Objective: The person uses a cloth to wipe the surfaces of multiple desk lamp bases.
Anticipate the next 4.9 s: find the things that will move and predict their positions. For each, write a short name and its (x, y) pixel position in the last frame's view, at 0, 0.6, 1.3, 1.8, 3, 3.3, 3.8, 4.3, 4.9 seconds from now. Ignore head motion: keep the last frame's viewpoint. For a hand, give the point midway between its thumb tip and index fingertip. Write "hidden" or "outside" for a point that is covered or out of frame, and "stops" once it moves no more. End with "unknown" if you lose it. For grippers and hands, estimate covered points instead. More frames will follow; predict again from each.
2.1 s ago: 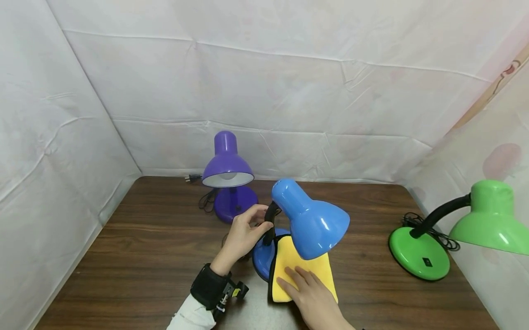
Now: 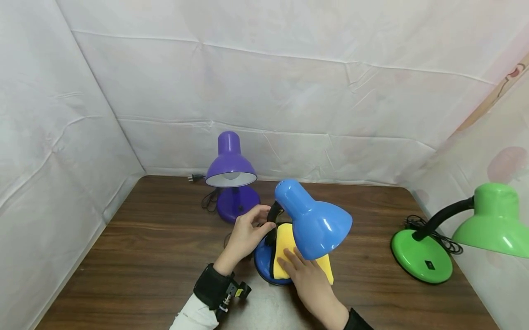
yellow cloth with black trim: (292, 250) (297, 262) (287, 236) (285, 230) (292, 250) (296, 256) (289, 247) (286, 230) (286, 232)
right hand: (286, 269) (282, 286) (285, 257) (285, 244) (288, 275) (288, 280) (288, 269) (287, 247) (285, 247)

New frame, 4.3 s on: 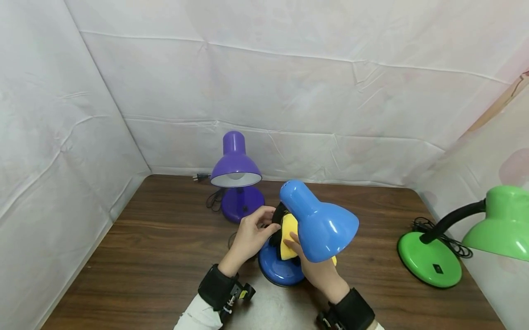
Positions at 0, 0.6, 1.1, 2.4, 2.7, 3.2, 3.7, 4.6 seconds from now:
yellow cloth with black trim: (290, 231) (290, 233) (292, 245) (293, 246) (290, 235) (290, 231) (292, 245) (302, 262)
right hand: (292, 248) (289, 248) (293, 269) (292, 270) (291, 252) (290, 245) (294, 269) (287, 287)

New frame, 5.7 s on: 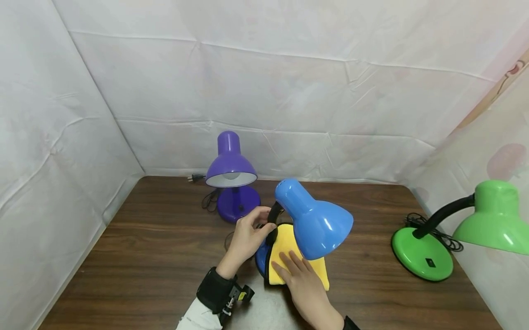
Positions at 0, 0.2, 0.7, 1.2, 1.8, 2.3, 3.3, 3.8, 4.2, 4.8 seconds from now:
yellow cloth with black trim: (291, 250) (295, 256) (298, 259) (289, 246) (286, 232) (287, 236) (296, 257) (289, 243) (287, 232) (286, 232)
right hand: (282, 274) (283, 280) (285, 283) (287, 269) (284, 247) (287, 257) (285, 280) (288, 266) (286, 249) (284, 248)

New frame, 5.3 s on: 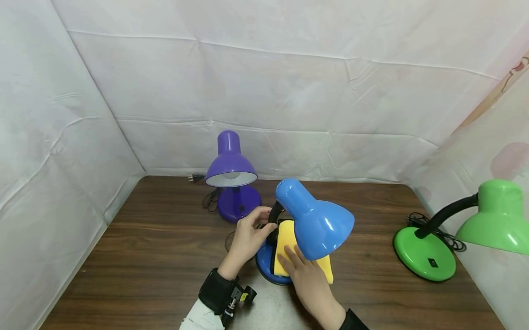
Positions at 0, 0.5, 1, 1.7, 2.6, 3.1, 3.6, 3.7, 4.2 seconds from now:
blue desk lamp: (308, 219) (308, 219) (308, 219) (309, 219) (321, 218) (322, 214) (316, 207) (315, 206) (309, 195)
yellow cloth with black trim: (289, 243) (298, 261) (308, 263) (323, 268) (331, 266) (338, 262) stops
left hand: (275, 220) (275, 220) (274, 221) (276, 224) (295, 215) (300, 210) (300, 204) (299, 202) (295, 191)
right hand: (286, 266) (283, 286) (293, 280) (330, 272) (341, 271) (346, 271) (348, 272) stops

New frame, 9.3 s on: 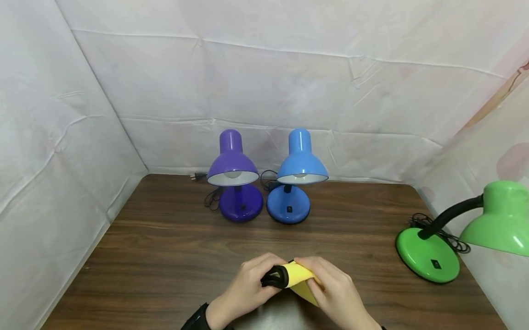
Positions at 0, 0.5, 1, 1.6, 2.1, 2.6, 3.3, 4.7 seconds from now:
yellow cloth with black trim: (296, 277) (287, 277) (276, 277) (255, 275) (236, 276) (230, 275) (230, 273) (228, 269)
green desk lamp: (485, 225) (485, 225) (485, 225) (485, 225) (486, 227) (486, 228) (483, 229) (452, 235)
left hand: (287, 277) (274, 275) (252, 271) (225, 273) (207, 278) (200, 279) (202, 277) (199, 273)
right hand: (300, 270) (297, 272) (366, 237) (436, 228) (454, 221) (451, 218) (442, 219) (394, 228)

